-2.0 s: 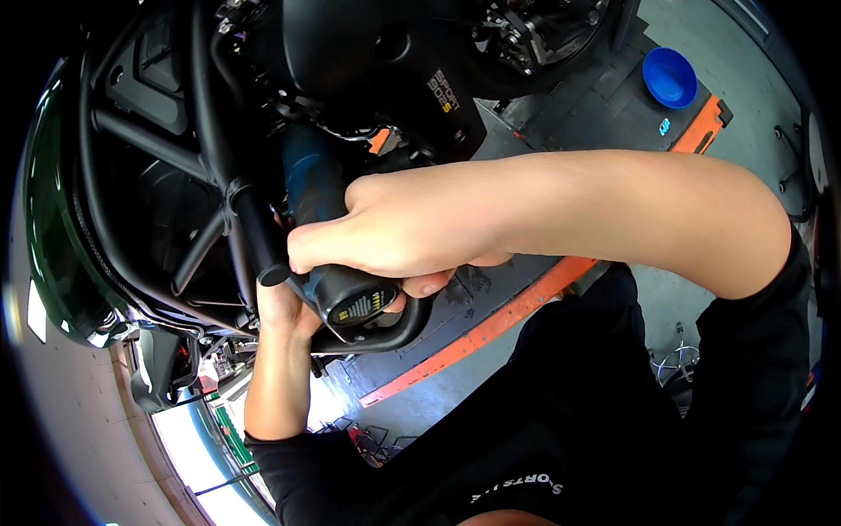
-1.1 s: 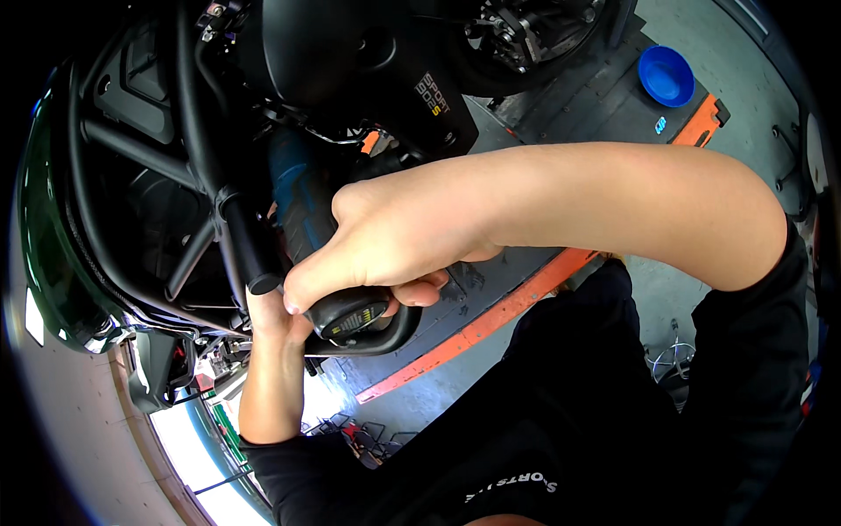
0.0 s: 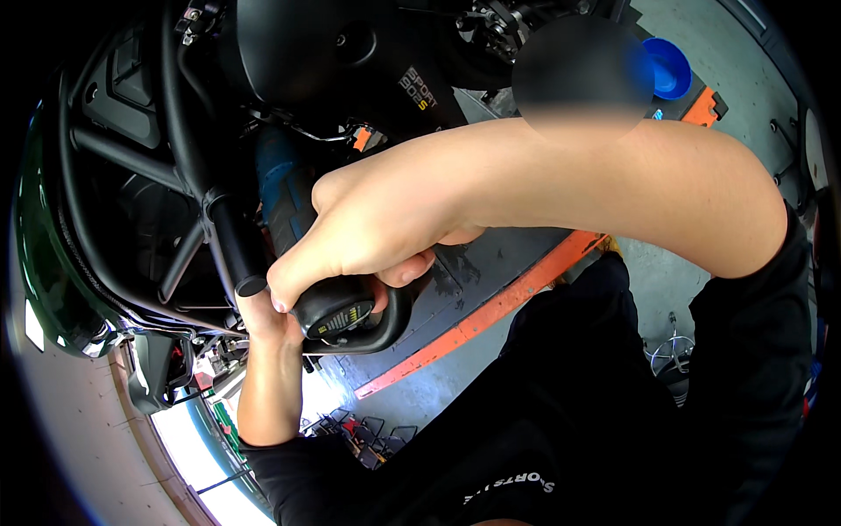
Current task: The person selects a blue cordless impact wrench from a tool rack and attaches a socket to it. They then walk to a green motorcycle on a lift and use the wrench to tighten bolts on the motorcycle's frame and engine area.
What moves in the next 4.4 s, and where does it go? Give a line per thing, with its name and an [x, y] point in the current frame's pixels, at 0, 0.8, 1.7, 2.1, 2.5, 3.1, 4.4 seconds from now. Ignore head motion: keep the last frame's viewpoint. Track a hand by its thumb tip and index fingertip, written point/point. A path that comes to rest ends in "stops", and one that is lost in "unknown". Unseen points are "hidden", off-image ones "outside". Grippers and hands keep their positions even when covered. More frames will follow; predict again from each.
blue cordless impact wrench: [293, 218] [303, 217] [317, 211] [314, 214] [314, 216] [301, 217] [298, 217]
left hand: [243, 247]/[268, 221] [240, 234]/[274, 192] [267, 207]/[312, 180] [266, 204]/[317, 169] [268, 197]/[321, 166] [236, 204]/[299, 163] [223, 208]/[295, 165]
right hand: [289, 298]/[387, 281] [305, 304]/[386, 291] [305, 291]/[353, 284] [301, 296]/[345, 293] [308, 303]/[347, 271] [300, 295]/[314, 268] [306, 298]/[332, 286]

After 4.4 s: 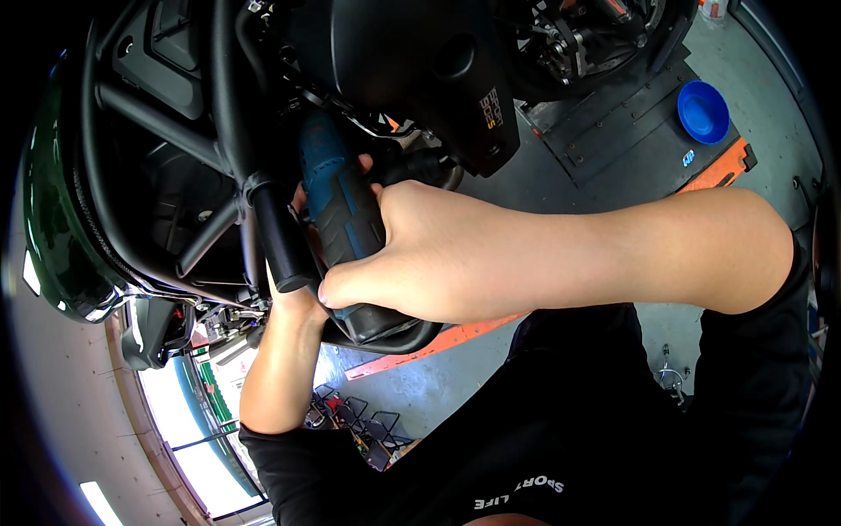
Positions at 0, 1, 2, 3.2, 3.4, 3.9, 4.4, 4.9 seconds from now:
blue cordless impact wrench: [342, 210] [336, 209] [358, 210] [351, 222] [354, 221] [366, 223] [354, 220] [347, 214]
left hand: [259, 188]/[338, 152] [283, 166]/[353, 158] [303, 171]/[363, 158] [285, 172]/[355, 142] [294, 172]/[361, 161] [312, 171]/[372, 161] [296, 160]/[368, 161] [294, 166]/[360, 160]
right hand: [345, 299]/[371, 288] [331, 292]/[366, 286] [378, 288]/[434, 298] [362, 308]/[409, 250] [378, 312]/[416, 230] [402, 350]/[395, 193] [390, 329]/[385, 208] [358, 277]/[380, 174]

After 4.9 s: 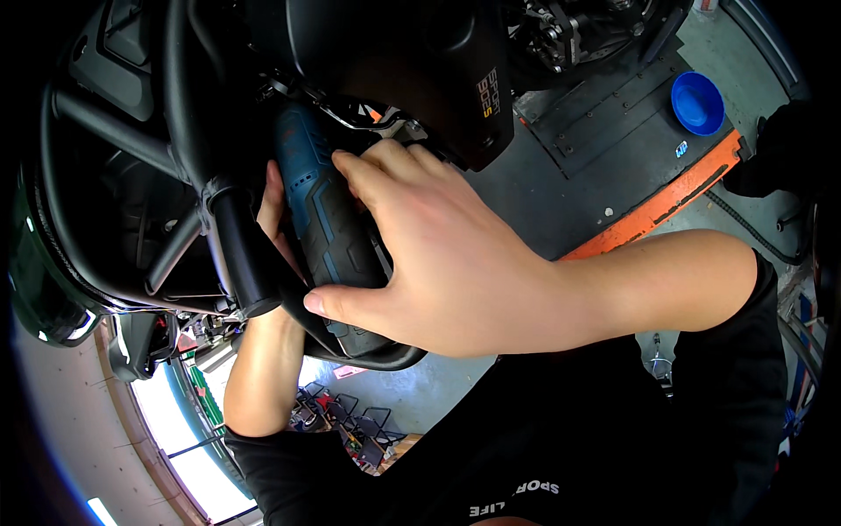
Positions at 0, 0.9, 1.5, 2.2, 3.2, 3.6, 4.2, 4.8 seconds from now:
blue cordless impact wrench: [323, 217] [331, 218] [339, 214] [340, 211] [327, 220] [330, 219] [323, 221] [328, 216]
left hand: [265, 166]/[338, 156] [294, 169]/[338, 150] [314, 176]/[335, 153] [319, 177]/[326, 153] [294, 187]/[320, 164] [303, 190]/[322, 167] [259, 214]/[314, 184] [271, 229]/[312, 198]
right hand: [337, 290]/[359, 172] [331, 293]/[351, 153] [341, 266]/[352, 144] [343, 258]/[353, 148] [334, 274]/[335, 147] [342, 267]/[337, 146] [338, 270]/[340, 150] [335, 267]/[340, 144]

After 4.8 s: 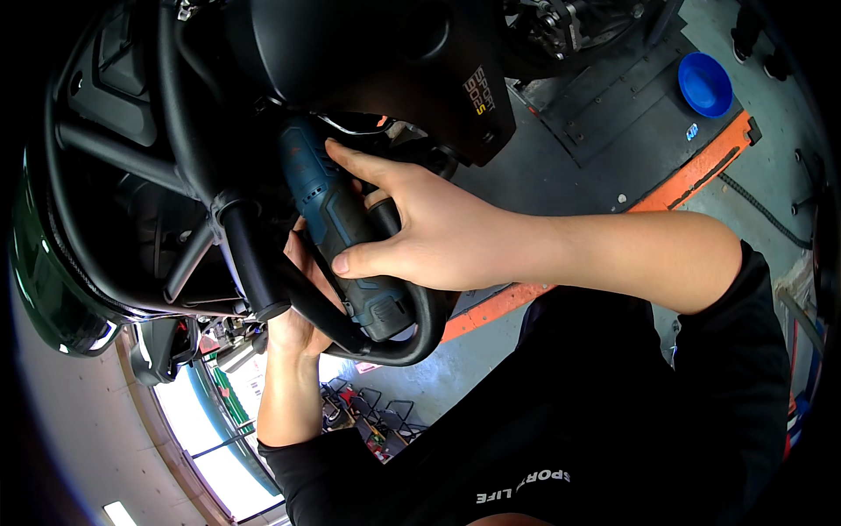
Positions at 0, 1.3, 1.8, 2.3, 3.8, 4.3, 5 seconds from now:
left hand: [282, 233]/[321, 201] [286, 232]/[323, 202] [278, 233]/[319, 202] [284, 240]/[316, 207] [282, 243]/[317, 217] stops

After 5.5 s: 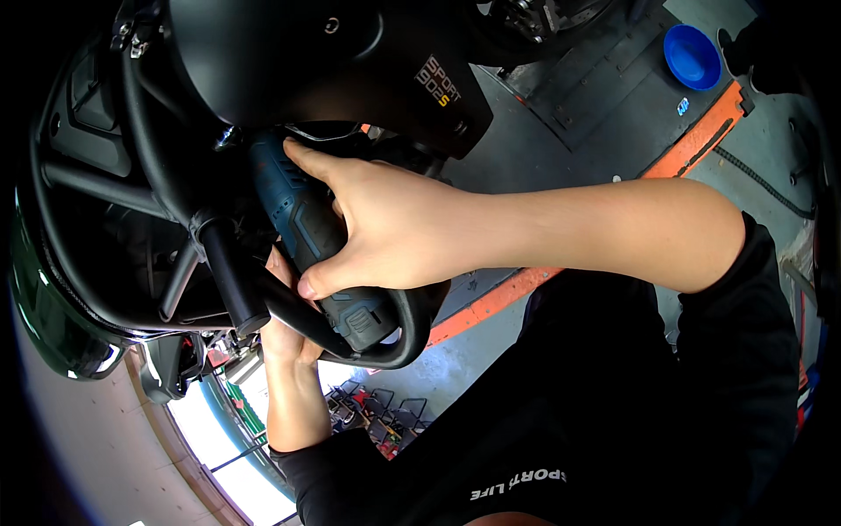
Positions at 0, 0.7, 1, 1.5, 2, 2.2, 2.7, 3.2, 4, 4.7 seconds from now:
blue cordless impact wrench: [305, 229] [303, 229] [304, 230] [304, 229] [307, 228] [307, 227] [308, 226] [315, 227] [318, 225] [337, 224]
left hand: [271, 249]/[301, 219] [265, 248]/[300, 219] [269, 247]/[302, 221] [271, 247]/[301, 222] [268, 245]/[301, 220] [269, 246]/[303, 220] [265, 250]/[303, 222] [266, 252]/[301, 223] [272, 261]/[293, 225] [313, 251]/[313, 212]
right hand: [319, 284]/[313, 145] [318, 286]/[316, 152] [318, 287]/[315, 152] [320, 286]/[316, 153] [319, 287]/[317, 152] [317, 286]/[317, 149] [317, 288]/[318, 146] [318, 283]/[324, 143] [303, 263]/[331, 158] [325, 265]/[348, 189]

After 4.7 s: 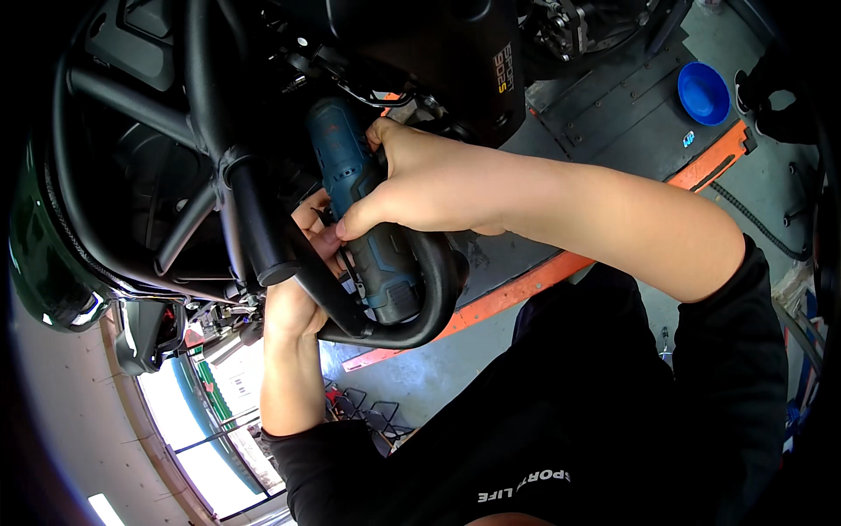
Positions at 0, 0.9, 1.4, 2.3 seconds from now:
blue cordless impact wrench: [359, 200] [365, 207] [374, 204] [395, 243]
left hand: [331, 224]/[331, 187] [366, 239]/[345, 184] [346, 254]/[335, 214] [463, 325]/[464, 308]
right hand: [347, 235]/[372, 168] [351, 136]/[351, 198] [352, 170]/[366, 172] [358, 192]/[376, 223]

